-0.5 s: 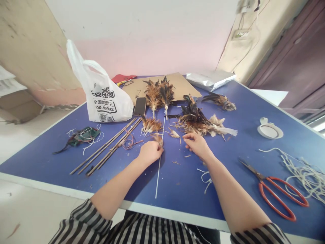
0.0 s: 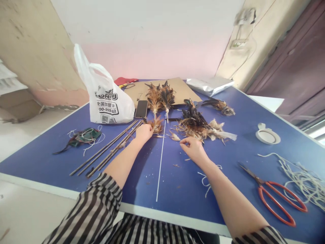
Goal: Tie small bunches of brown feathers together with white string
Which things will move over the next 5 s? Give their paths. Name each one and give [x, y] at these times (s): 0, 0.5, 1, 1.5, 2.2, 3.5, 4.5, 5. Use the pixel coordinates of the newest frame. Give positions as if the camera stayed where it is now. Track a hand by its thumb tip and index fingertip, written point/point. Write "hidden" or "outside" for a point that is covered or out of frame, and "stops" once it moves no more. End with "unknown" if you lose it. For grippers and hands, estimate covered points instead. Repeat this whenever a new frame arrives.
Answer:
small light brown feather bunch: [175, 138] [171, 138] [166, 138] [158, 137] [171, 145] [174, 139] [176, 134] [174, 134]
left hand: [154, 130]/[152, 132] [151, 132]/[151, 134] [173, 144]/[174, 144] [152, 132]/[151, 133] [171, 143]/[172, 143] [175, 139]/[174, 140] [178, 141]/[179, 140] [177, 139]/[176, 141]

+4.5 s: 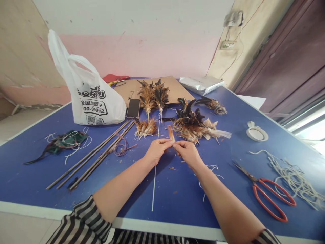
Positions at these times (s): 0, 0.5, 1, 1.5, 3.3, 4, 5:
small light brown feather bunch: [171, 135] [169, 135] [170, 135] [170, 135] [160, 132] [168, 137] [169, 135]
left hand: [174, 143]/[174, 142] [173, 140]/[172, 143] [173, 142]/[173, 143] [174, 144]/[174, 143] [164, 136]/[163, 137] [172, 143]/[170, 143] [170, 142]/[167, 140]

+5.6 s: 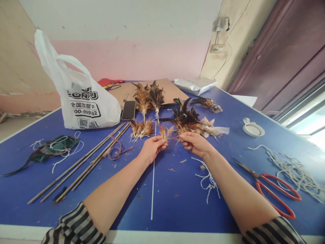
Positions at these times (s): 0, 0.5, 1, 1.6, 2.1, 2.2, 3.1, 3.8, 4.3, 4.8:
small light brown feather bunch: [165, 134] [169, 138] [165, 135] [168, 136] [167, 134] [167, 134] [170, 138] [175, 145] [168, 137] [170, 136]
left hand: [166, 141]/[163, 139] [171, 146]/[171, 145] [168, 143]/[166, 141] [170, 145]/[169, 144] [168, 143]/[166, 141] [168, 143]/[166, 141] [171, 146]/[168, 145] [171, 149]/[172, 148] [169, 145]/[167, 143] [171, 148]/[169, 146]
right hand: [181, 137]/[182, 139] [174, 138]/[175, 141] [178, 134]/[180, 137] [173, 138]/[173, 141] [171, 143]/[167, 141] [171, 143]/[167, 142] [181, 133]/[179, 132] [177, 139]/[176, 140] [177, 143]/[172, 143] [174, 146]/[175, 147]

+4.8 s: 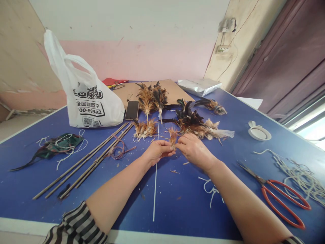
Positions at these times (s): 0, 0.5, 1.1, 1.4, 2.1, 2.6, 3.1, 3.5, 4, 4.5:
small light brown feather bunch: [173, 138] [172, 137] [173, 138] [173, 139] [175, 136] [175, 136] [178, 140] [181, 142] [180, 140] [168, 137]
left hand: [175, 149]/[173, 148] [174, 149]/[173, 147] [172, 148]/[175, 147] [173, 148]/[174, 146] [174, 147]/[174, 145] [175, 148]/[176, 147] [178, 150]/[178, 151] [173, 145]/[174, 145] [178, 152]/[177, 152] [171, 144]/[170, 144]
right hand: [178, 148]/[178, 149] [178, 148]/[174, 148] [177, 148]/[173, 148] [177, 147]/[173, 147] [175, 144]/[173, 143] [175, 143]/[175, 144] [174, 146]/[175, 146] [179, 142]/[180, 143] [175, 145]/[176, 147] [174, 150]/[176, 147]

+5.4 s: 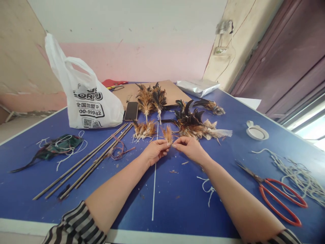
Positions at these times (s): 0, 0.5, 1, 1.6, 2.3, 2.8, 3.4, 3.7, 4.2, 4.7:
small light brown feather bunch: [168, 136] [168, 136] [168, 136] [172, 139] [154, 130] [147, 128] [160, 133] [163, 135] [164, 134] [152, 129]
left hand: [172, 145]/[169, 145] [172, 146]/[171, 145] [173, 145]/[170, 146] [176, 149]/[175, 149] [162, 136]/[162, 137] [155, 132]/[155, 133] [165, 140]/[166, 138] [167, 142]/[168, 140] [168, 142]/[168, 142] [159, 134]/[159, 134]
right hand: [174, 145]/[174, 147] [174, 145]/[174, 148] [176, 147]/[172, 149] [174, 145]/[174, 146] [179, 135]/[178, 135] [161, 128]/[160, 128] [169, 136]/[168, 137] [168, 137]/[168, 139] [169, 137]/[169, 138] [176, 133]/[176, 134]

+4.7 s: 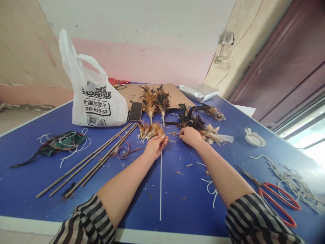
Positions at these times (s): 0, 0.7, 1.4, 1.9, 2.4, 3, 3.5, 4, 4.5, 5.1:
small light brown feather bunch: [159, 131] [163, 133] [168, 136] [168, 136] [169, 135] [182, 136] [185, 136] [182, 134] [180, 134] [177, 127]
clump of loose brown feathers: [196, 135] [192, 139] [189, 140] [189, 139] [188, 138] [191, 137] [192, 137] [190, 134] [192, 135] [191, 137]
left hand: [165, 136]/[165, 136] [168, 139]/[169, 139] [172, 142]/[173, 142] [172, 142]/[173, 142] [173, 143]/[174, 143] [187, 141]/[188, 141] [189, 141]/[189, 142] [188, 141]/[188, 140] [184, 139]/[184, 138] [179, 133]/[180, 133]
right hand: [181, 136]/[180, 136] [190, 134]/[190, 136] [193, 135]/[191, 132] [196, 146]/[194, 146] [194, 145]/[193, 147] [194, 144]/[195, 147] [192, 142]/[192, 147] [190, 142]/[186, 142] [190, 138]/[189, 143] [190, 142]/[192, 147]

